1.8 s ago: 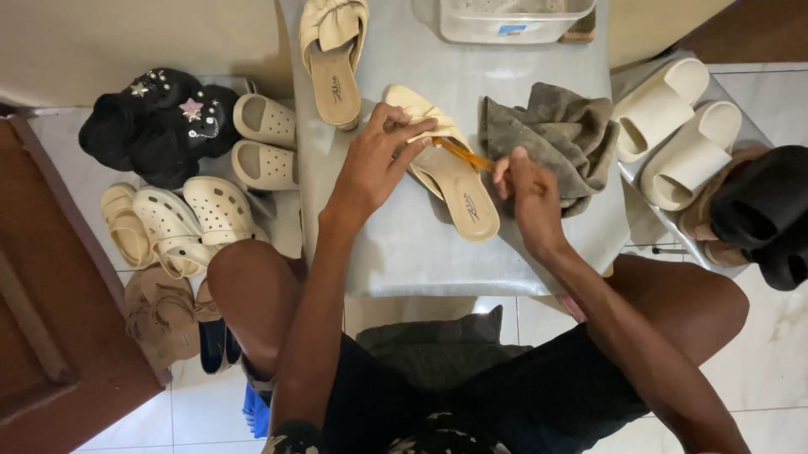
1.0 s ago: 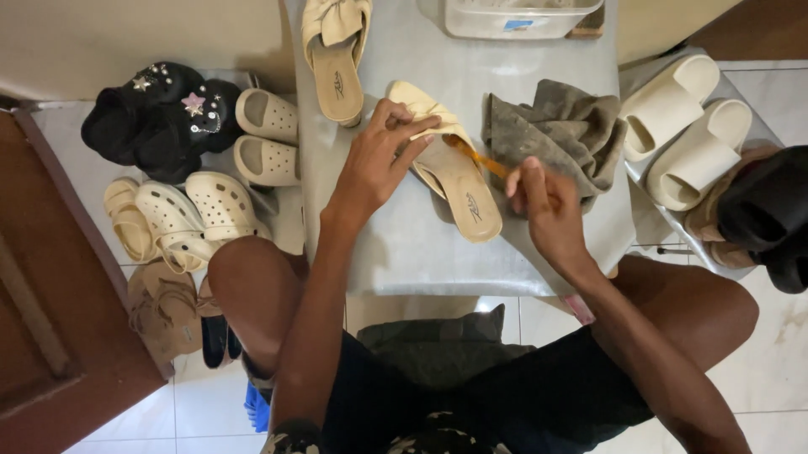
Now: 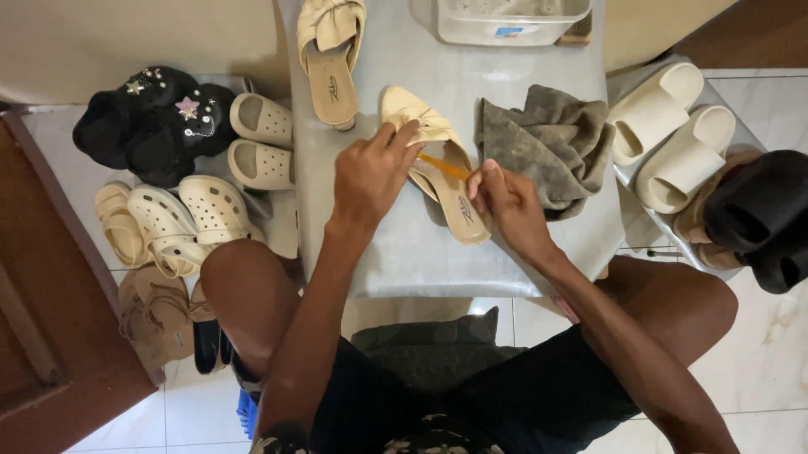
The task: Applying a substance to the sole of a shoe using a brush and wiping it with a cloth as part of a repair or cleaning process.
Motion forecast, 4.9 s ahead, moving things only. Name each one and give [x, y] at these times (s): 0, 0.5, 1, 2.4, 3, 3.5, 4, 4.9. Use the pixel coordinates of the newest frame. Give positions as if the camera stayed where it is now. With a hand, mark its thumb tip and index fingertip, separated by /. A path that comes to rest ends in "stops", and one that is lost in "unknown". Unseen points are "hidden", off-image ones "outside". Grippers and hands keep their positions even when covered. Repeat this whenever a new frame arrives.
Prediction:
orange toothbrush: [460, 174] [478, 170] [482, 176] [492, 174] [496, 162] [607, 45] outside [596, 18]
left hand: [420, 145]/[414, 127] [418, 148]/[416, 115] [414, 150]/[419, 115] [417, 145]/[430, 110] [418, 145]/[429, 111] stops
right hand: [488, 161]/[466, 196] [502, 155]/[475, 186] [520, 162]/[493, 199] [537, 122]/[530, 176] [545, 122]/[524, 170] [699, 38]/[632, 75] outside/[577, 2] [674, 8]/[597, 26]

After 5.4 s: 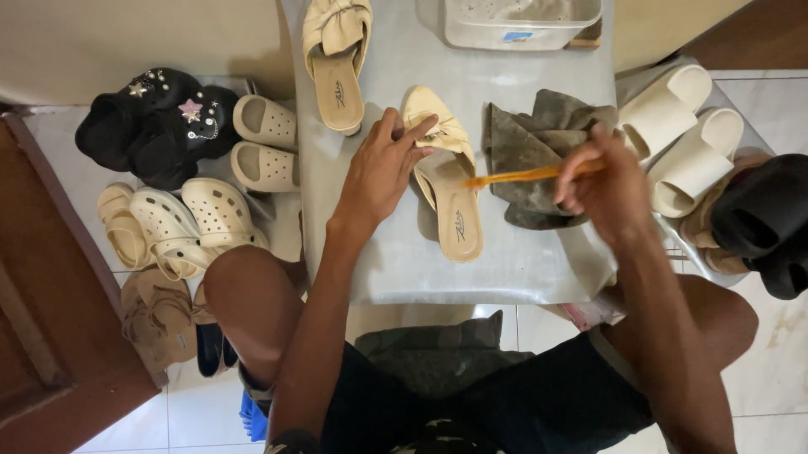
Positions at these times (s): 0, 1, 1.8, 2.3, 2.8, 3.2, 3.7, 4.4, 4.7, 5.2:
cream pointed mule with knotted upper: [446, 172] [445, 171] [448, 170] [449, 173] [450, 159] [449, 154] [445, 155] [429, 145] stops
orange toothbrush: [533, 174] [501, 176] [489, 176] [491, 177] [515, 186] [514, 194] [516, 188] [501, 175] stops
left hand: [429, 151]/[436, 120] [427, 149]/[440, 116] [435, 147]/[445, 109] [433, 150]/[440, 115] [432, 144]/[439, 102] [432, 148]/[441, 107] [395, 143]/[431, 115] [413, 139]/[416, 106] [421, 143]/[429, 112] [417, 145]/[430, 118]
right hand: [605, 126]/[563, 175] [547, 142]/[519, 183] [523, 171]/[479, 183] [528, 166]/[487, 183] [567, 165]/[522, 202] [583, 168]/[527, 212] [577, 167]/[524, 209] [552, 153]/[514, 197] [557, 146]/[514, 185] [558, 144]/[512, 186]

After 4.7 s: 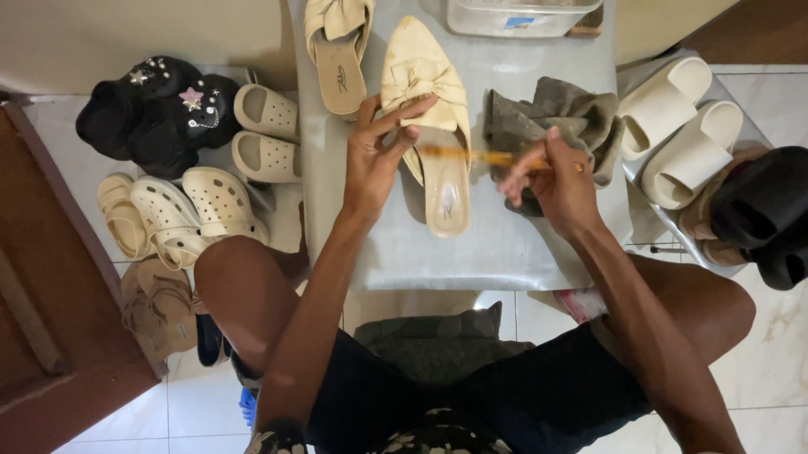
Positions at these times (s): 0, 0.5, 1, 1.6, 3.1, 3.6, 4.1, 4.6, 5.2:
orange toothbrush: [500, 158] [500, 154] [499, 152] [497, 156] [497, 181] [498, 191] [504, 173] [507, 171] [506, 167]
left hand: [420, 123]/[428, 92] [416, 125]/[429, 99] [418, 123]/[429, 98] [420, 122]/[430, 100] [417, 114]/[428, 102] [416, 117]/[428, 109] stops
right hand: [555, 130]/[513, 169] [557, 127]/[511, 170] [558, 129]/[507, 164] [550, 132]/[504, 173] [541, 142]/[505, 202] [539, 142]/[515, 199] [557, 132]/[523, 183] [575, 138]/[531, 189] [573, 141]/[525, 188]

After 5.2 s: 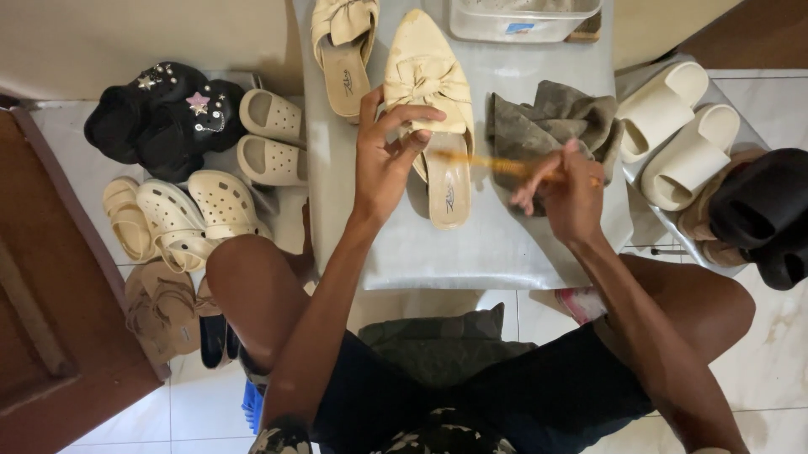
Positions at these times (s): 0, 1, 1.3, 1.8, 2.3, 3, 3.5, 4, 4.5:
orange toothbrush: [511, 166] [503, 157] [502, 180] [499, 195] [503, 200] [515, 181] [521, 172] [519, 165] [514, 168]
left hand: [429, 124]/[438, 112] [422, 120]/[435, 120] [429, 124]/[439, 125] [427, 113]/[439, 112] [432, 111]/[447, 115] [430, 110]/[445, 117] [425, 109]/[441, 114] stops
right hand: [577, 141]/[529, 187] [557, 149]/[511, 178] [552, 141]/[527, 197] [535, 151]/[523, 205] [540, 153]/[526, 214] [562, 141]/[540, 192] [569, 135]/[546, 185] [565, 133]/[540, 180] [558, 143]/[531, 189]

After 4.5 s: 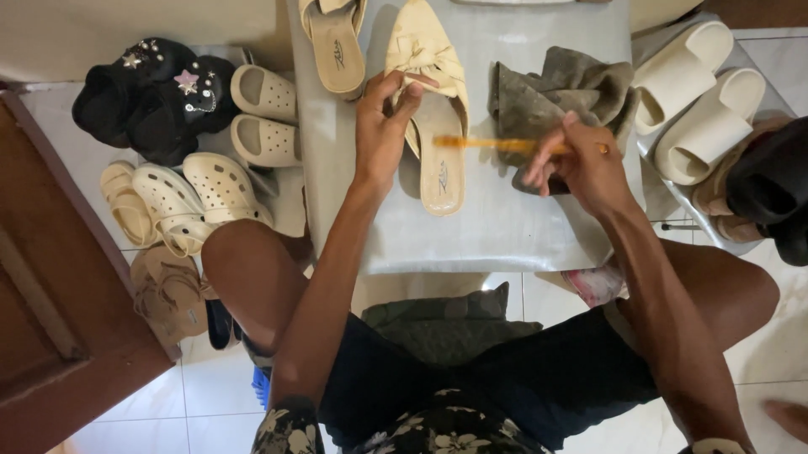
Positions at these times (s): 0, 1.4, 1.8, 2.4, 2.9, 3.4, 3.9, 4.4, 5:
orange toothbrush: [519, 145] [514, 155] [499, 185] [511, 185] [502, 140] [501, 129] [497, 130] [483, 137] [490, 147]
left hand: [419, 80]/[436, 89] [414, 80]/[432, 88] [409, 78]/[427, 85] [409, 77]/[427, 87] [413, 80]/[430, 89] [419, 84]/[433, 85] [424, 88]/[432, 85] [426, 94]/[428, 91] [418, 89]/[419, 88]
right hand: [566, 116]/[536, 166] [565, 116]/[531, 176] [532, 146]/[514, 202] [542, 135]/[532, 197] [548, 118]/[513, 161] [552, 111]/[507, 140] [544, 108]/[499, 140] [523, 120]/[487, 156] [535, 124]/[503, 166]

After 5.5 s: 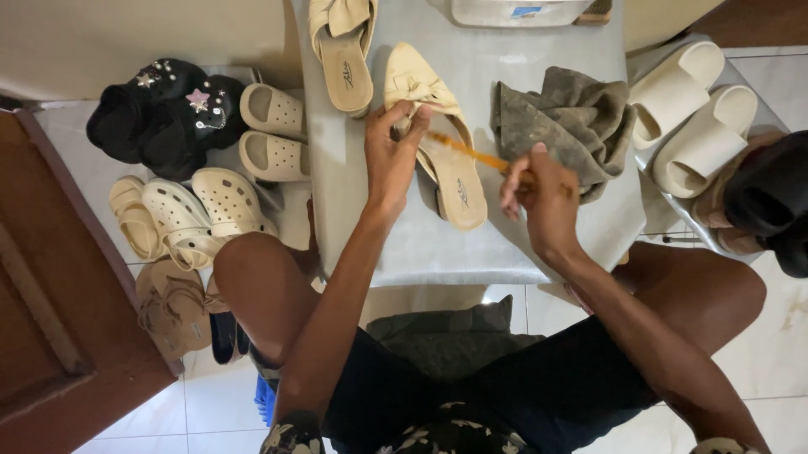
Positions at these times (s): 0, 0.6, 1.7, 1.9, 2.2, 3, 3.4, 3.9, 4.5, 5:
orange toothbrush: [496, 163] [494, 174] [511, 188] [508, 176] [518, 181] [515, 204] [507, 188] [500, 206] [506, 187] [526, 175]
left hand: [428, 107]/[423, 109] [421, 119]/[415, 119] [439, 116]/[431, 110] [442, 115]/[432, 108] [432, 112]/[424, 105] [420, 110]/[398, 134] [416, 106]/[394, 134] [416, 108]/[395, 135] [414, 108]/[397, 136] [412, 108]/[410, 123]
right hand: [541, 143]/[512, 182] [545, 150]/[517, 189] [572, 150]/[535, 207] [571, 147]/[524, 190] [581, 143]/[546, 193] [563, 157]/[544, 215] [556, 158]/[529, 210] [544, 162]/[513, 214] [550, 152]/[534, 206] [574, 141]/[548, 192]

